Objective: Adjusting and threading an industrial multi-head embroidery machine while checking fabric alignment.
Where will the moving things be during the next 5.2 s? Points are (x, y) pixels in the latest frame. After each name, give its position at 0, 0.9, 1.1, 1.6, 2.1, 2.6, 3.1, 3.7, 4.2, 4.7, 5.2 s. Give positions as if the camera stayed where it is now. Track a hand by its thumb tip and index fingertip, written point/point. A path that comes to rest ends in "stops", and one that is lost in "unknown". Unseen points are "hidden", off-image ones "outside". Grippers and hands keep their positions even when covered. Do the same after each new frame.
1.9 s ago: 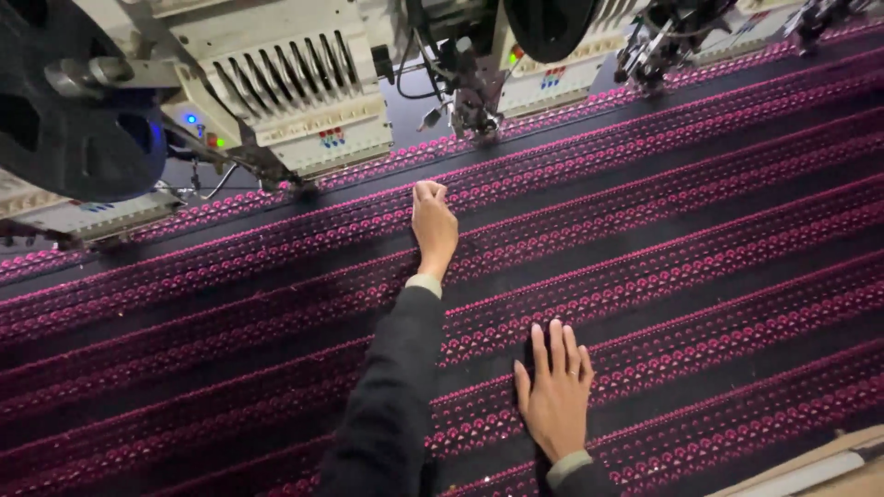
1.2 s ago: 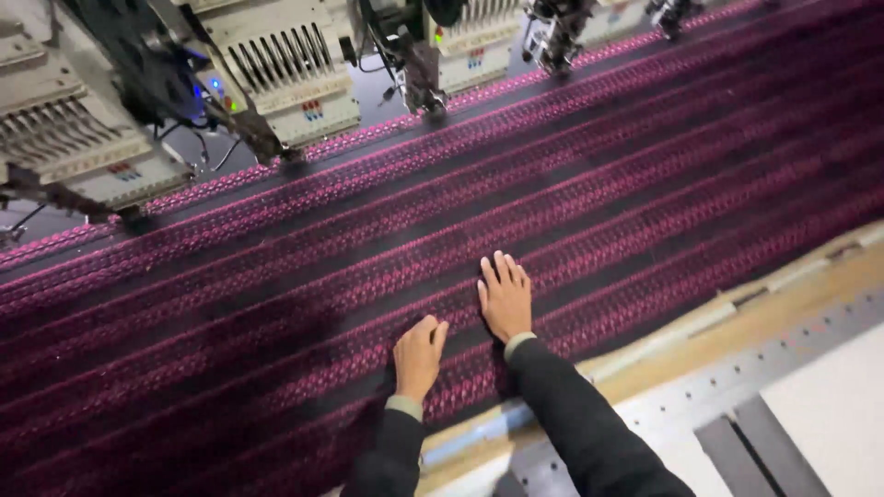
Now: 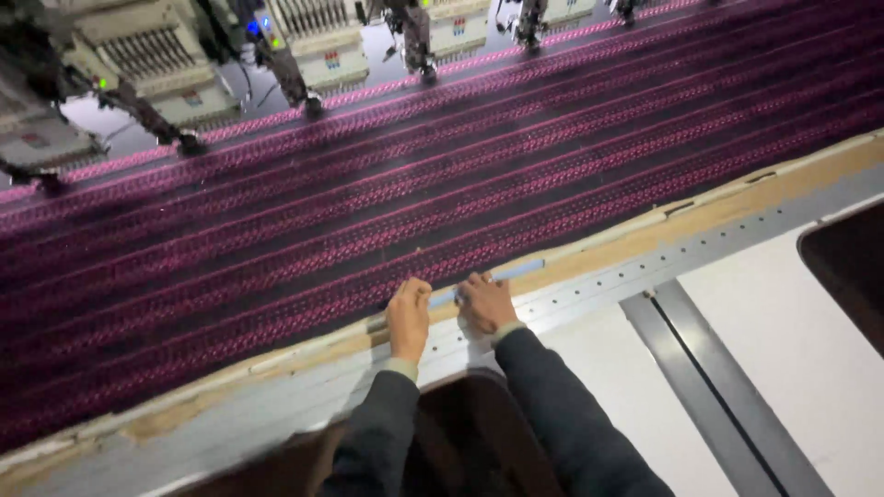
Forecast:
left hand: (426, 295)/(429, 293) (539, 138)/(539, 135) (528, 164)/(538, 144) (507, 158)/(503, 146) (475, 286)/(490, 277) (406, 369)/(406, 374) (578, 462)/(568, 440) outside outside outside outside
right hand: (463, 303)/(461, 295) (535, 169)/(555, 144) (534, 168)/(554, 142) (532, 168)/(553, 144) (524, 208)/(529, 187) (477, 351)/(475, 327) (646, 448)/(626, 436) outside outside outside outside

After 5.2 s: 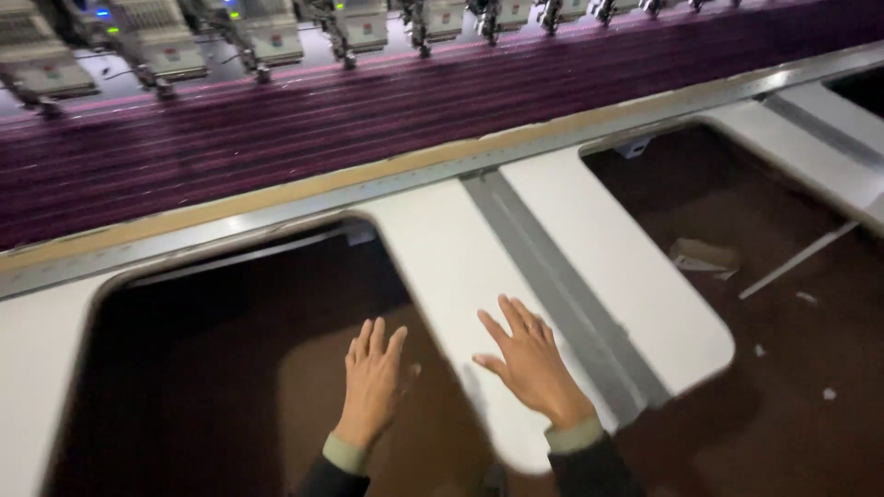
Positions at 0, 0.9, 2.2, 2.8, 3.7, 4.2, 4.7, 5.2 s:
left hand: (415, 367)/(401, 329) (709, 189)/(695, 169) (566, 38)/(557, 38) (336, 39)/(332, 39) (66, 96)/(64, 92) (79, 102)/(73, 94) (77, 93)/(78, 87) (66, 99)/(70, 93)
right hand: (478, 359)/(482, 315) (723, 173)/(708, 151) (581, 41)/(570, 29) (413, 57)/(406, 43) (123, 118)/(116, 103) stops

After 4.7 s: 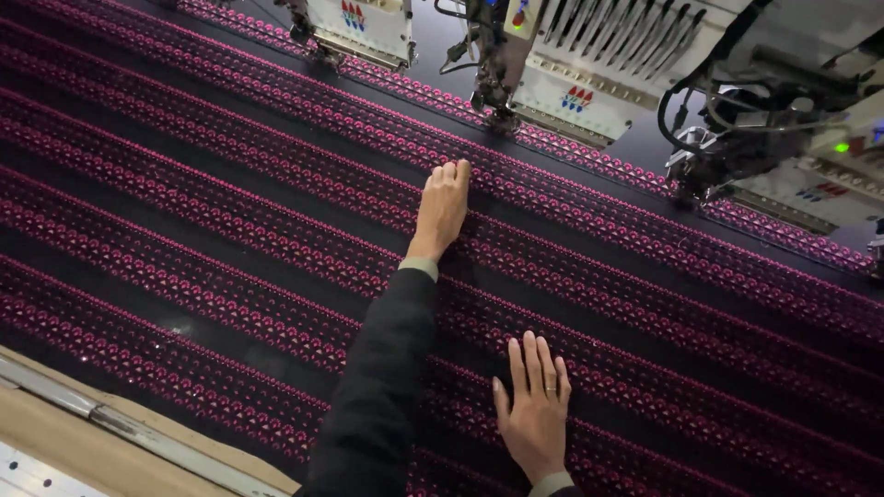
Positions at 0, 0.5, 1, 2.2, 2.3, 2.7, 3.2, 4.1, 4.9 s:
left hand: (453, 182)/(463, 172) (428, 184)/(444, 175) (453, 177)/(456, 177) (455, 277)/(461, 279) (452, 282)/(460, 282) (423, 454)/(426, 446) outside outside outside
right hand: (495, 381)/(511, 341) (494, 380)/(511, 339) (495, 377)/(511, 338) (493, 377)/(511, 340) (493, 376)/(510, 339) (494, 378)/(512, 342) (518, 450)/(523, 411) outside outside

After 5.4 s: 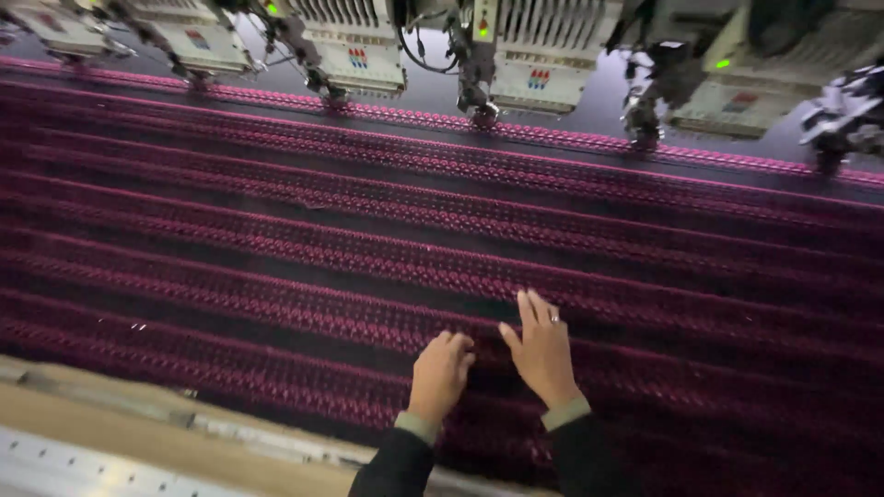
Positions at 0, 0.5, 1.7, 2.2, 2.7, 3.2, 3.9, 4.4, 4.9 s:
left hand: (470, 355)/(469, 350) (477, 205)/(480, 203) (500, 98)/(510, 96) (471, 169)/(475, 171) (539, 148)/(536, 142) (545, 139)/(547, 136) (559, 166)/(565, 168) (651, 166)/(646, 157) (646, 143)/(648, 144)
right hand: (503, 325)/(521, 292) (509, 210)/(521, 228) (504, 206)/(514, 224) (480, 205)/(482, 214) (564, 208)/(571, 212) (556, 207)/(562, 209) (583, 213)/(595, 199) (652, 202)/(670, 173) (643, 197)/(656, 172)

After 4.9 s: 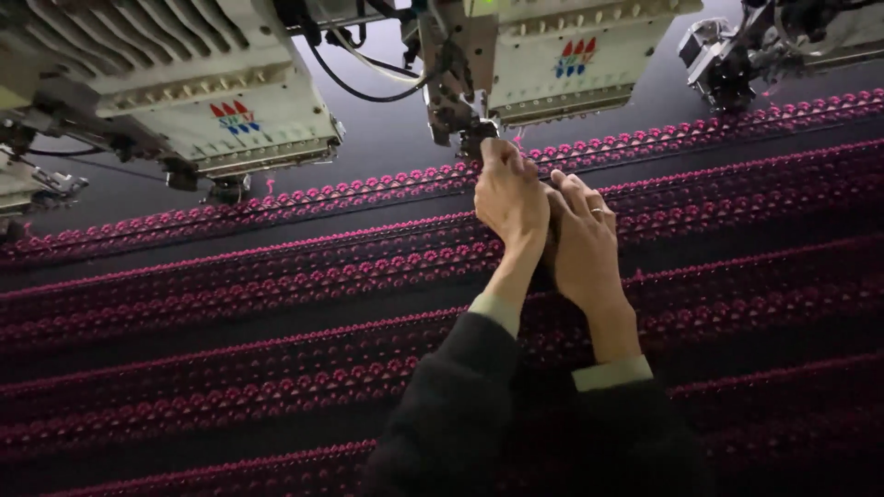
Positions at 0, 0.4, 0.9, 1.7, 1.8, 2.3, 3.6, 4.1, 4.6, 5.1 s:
left hand: (510, 156)/(513, 156) (526, 149)/(529, 146) (542, 211)/(549, 214) (733, 124)/(740, 114) (728, 111)/(734, 95) (717, 110)/(717, 92) (794, 83)/(787, 79) (782, 228)/(803, 226) (840, 295)/(842, 253) (741, 304)/(726, 271)
right hand: (535, 229)/(539, 190) (533, 227)/(538, 192) (561, 224)/(559, 213) (738, 212)/(743, 187) (742, 215)/(745, 189) (747, 198)/(754, 182) (759, 199)/(750, 186) outside outside (810, 268)/(826, 212)

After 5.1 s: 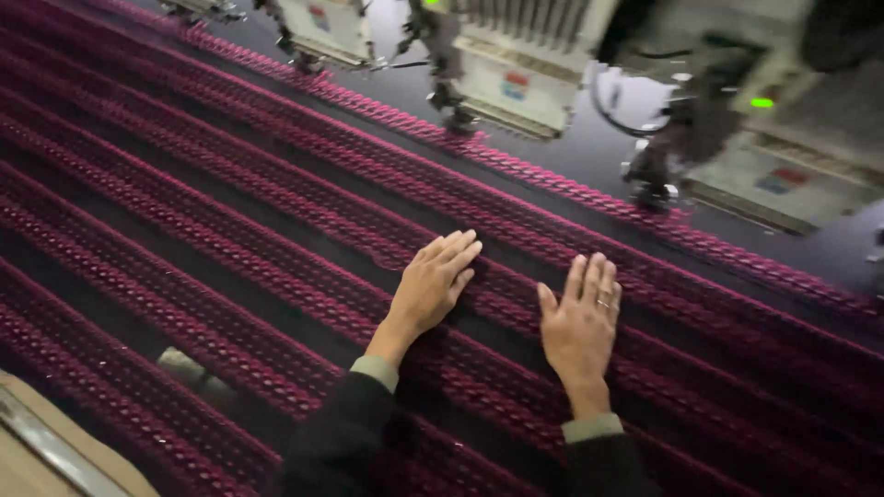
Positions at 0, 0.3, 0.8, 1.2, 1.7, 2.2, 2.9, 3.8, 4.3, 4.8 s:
left hand: (475, 271)/(483, 245) (463, 233)/(459, 200) (250, 300)/(247, 262) (221, 323)/(220, 279) (270, 327)/(284, 297) (186, 392)/(229, 334) (178, 412)/(238, 376) (511, 118)/(520, 112) (526, 122)/(537, 111) (515, 111)/(522, 113)
right hand: (542, 287)/(585, 260) (502, 253)/(538, 223) (511, 315)/(540, 281) (492, 391)/(529, 354) (346, 340)/(377, 313) (287, 386)/(328, 361) (303, 374)/(340, 373) (428, 174)/(471, 173) (430, 185)/(459, 168) (428, 183)/(460, 172)

